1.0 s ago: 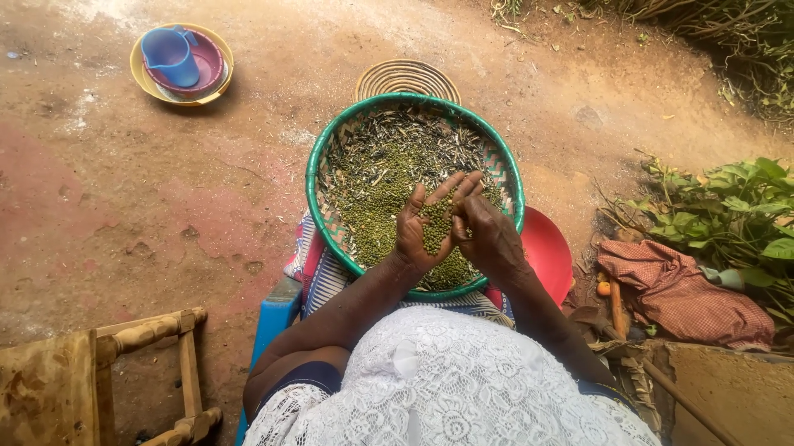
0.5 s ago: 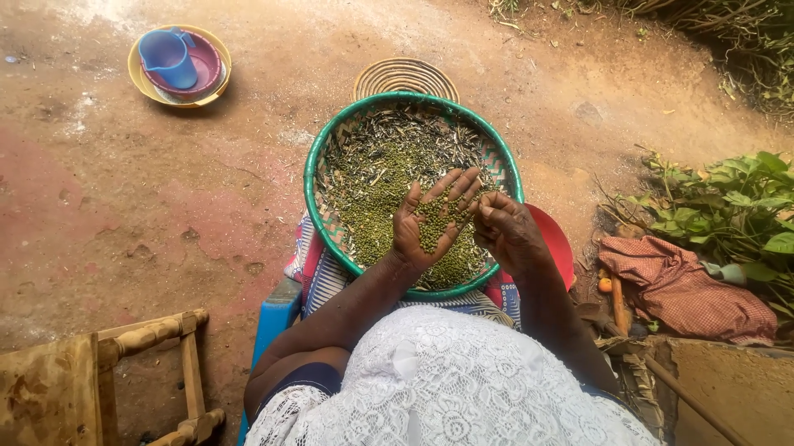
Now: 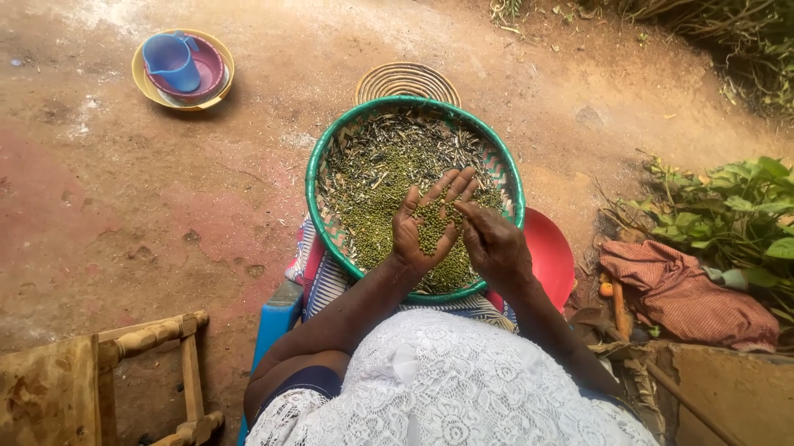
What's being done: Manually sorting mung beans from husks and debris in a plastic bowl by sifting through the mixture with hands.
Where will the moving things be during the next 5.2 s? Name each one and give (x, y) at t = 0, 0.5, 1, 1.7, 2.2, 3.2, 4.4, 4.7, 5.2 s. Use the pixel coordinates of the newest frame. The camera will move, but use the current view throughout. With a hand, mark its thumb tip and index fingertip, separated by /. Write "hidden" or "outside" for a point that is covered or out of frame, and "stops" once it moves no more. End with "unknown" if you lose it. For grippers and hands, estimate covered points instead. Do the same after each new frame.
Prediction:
left hand: (411, 183)/(454, 166) (407, 184)/(450, 165) (409, 184)/(453, 166) (416, 187)/(460, 172) (412, 183)/(457, 168) (412, 184)/(456, 169) (405, 181)/(446, 164) (403, 183)/(446, 167) (393, 189)/(425, 163)
right hand: (466, 222)/(455, 203) (454, 235)/(448, 211) (456, 224)/(452, 214) (451, 222)/(456, 225) (492, 209)/(492, 206) (470, 222)/(458, 216) (711, 206)/(681, 185) (677, 146)/(719, 152) (477, 207)/(448, 192)

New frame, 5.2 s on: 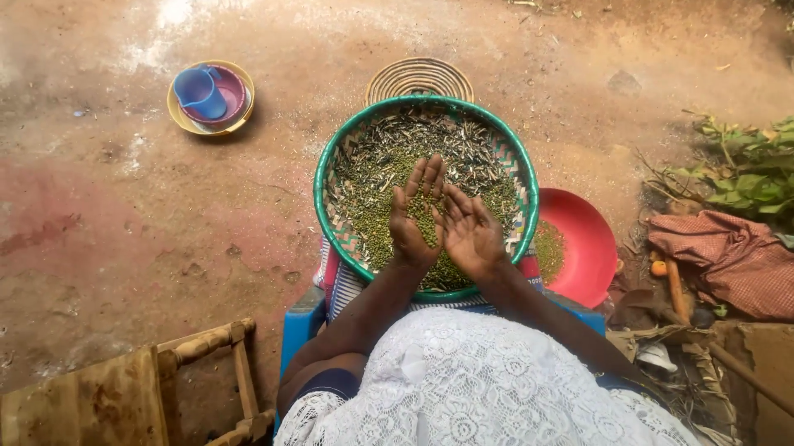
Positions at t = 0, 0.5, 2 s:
handful of green mung beans: (424, 213) (451, 221) (467, 219)
left hand: (390, 188)/(421, 159) (402, 209)/(441, 164) (453, 201)/(446, 204)

